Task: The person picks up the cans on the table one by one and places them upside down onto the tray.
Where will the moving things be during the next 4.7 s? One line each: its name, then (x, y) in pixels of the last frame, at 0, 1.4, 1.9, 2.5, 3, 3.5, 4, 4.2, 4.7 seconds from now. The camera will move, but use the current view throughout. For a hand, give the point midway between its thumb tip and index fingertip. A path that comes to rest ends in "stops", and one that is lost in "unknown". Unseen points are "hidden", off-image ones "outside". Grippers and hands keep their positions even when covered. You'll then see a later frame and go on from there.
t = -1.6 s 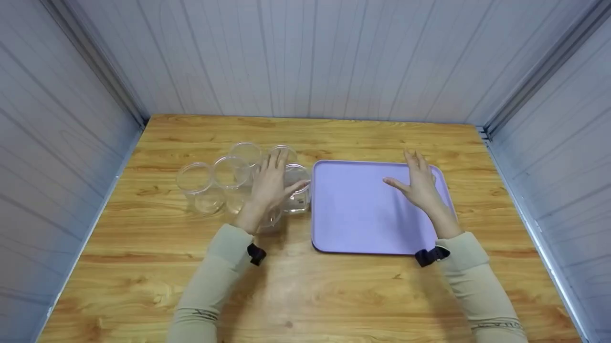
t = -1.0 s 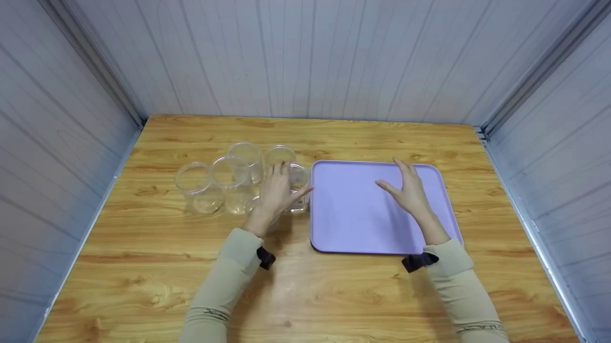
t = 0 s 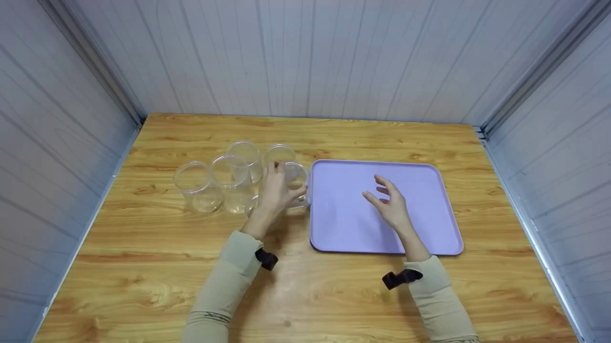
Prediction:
square clear plastic jar: (296, 188) (319, 192) (329, 195) (332, 199) (339, 199) (354, 197) (373, 193) (382, 193) (406, 187)
left hand: (292, 172) (301, 184) (305, 188) (306, 190) (307, 192) (291, 194) (279, 202) stops
right hand: (366, 182) (347, 188) (349, 189) (345, 191) (353, 187) (369, 182) (379, 177) (384, 176) (404, 171)

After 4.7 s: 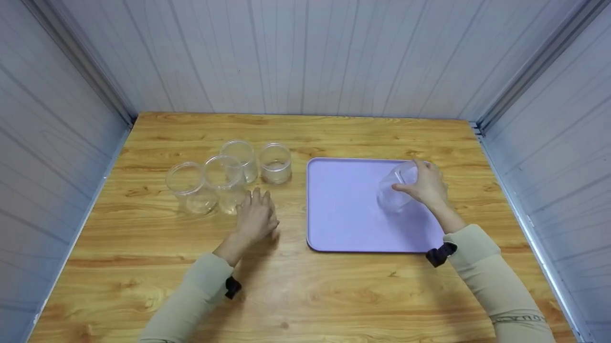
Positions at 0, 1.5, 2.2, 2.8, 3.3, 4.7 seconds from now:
square clear plastic jar: (403, 186) (426, 175) stops
short round clear plastic jar: (258, 212) (268, 209) (282, 204) (290, 197) (297, 193) (312, 193)
left hand: (270, 204) (276, 201) (287, 192) (290, 185) (291, 181) (299, 181)
right hand: (401, 169) (424, 157) (424, 155) (423, 148) (407, 148) (359, 174)

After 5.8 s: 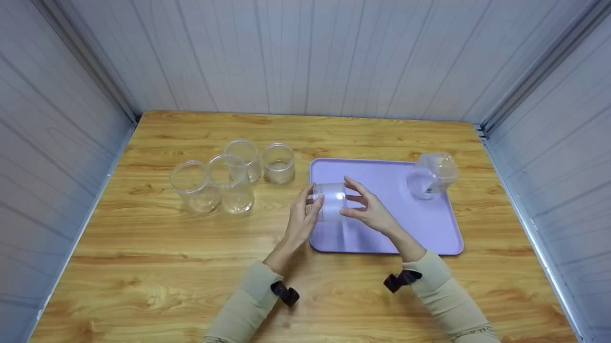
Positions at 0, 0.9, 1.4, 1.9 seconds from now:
short round clear plastic jar: (328, 202) (334, 199) (351, 196) (369, 194)
left hand: (315, 189) (319, 186) (307, 181) (286, 181)
right hand: (339, 192) (339, 189) (348, 186) (363, 181)

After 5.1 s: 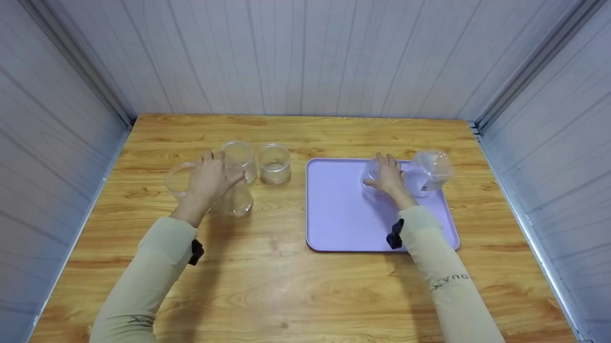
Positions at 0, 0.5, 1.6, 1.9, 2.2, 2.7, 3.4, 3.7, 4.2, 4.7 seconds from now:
tall round clear plastic jar: (230, 187) (237, 190) (268, 187) (278, 185) (290, 185) (301, 186) (314, 186) (319, 188) (324, 189) (327, 185)
left hand: (230, 161) (235, 161) (247, 161) (254, 162) (262, 164) (271, 169) (281, 172) (283, 175) (287, 177) (288, 176)

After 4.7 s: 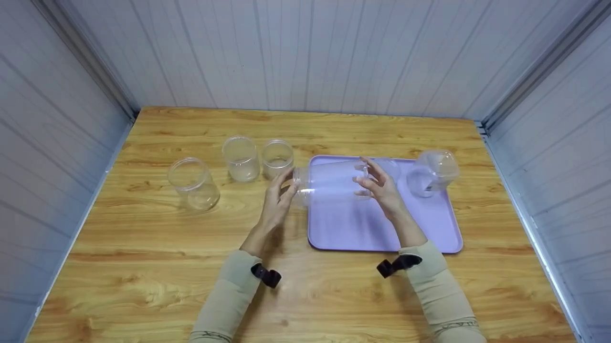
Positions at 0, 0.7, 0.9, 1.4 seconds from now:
tall round clear plastic jar: (331, 184) (342, 173) (342, 170) (343, 168)
left hand: (292, 174) (278, 167) (272, 163) (249, 157)
right hand: (357, 166) (352, 152) (350, 149) (342, 145)

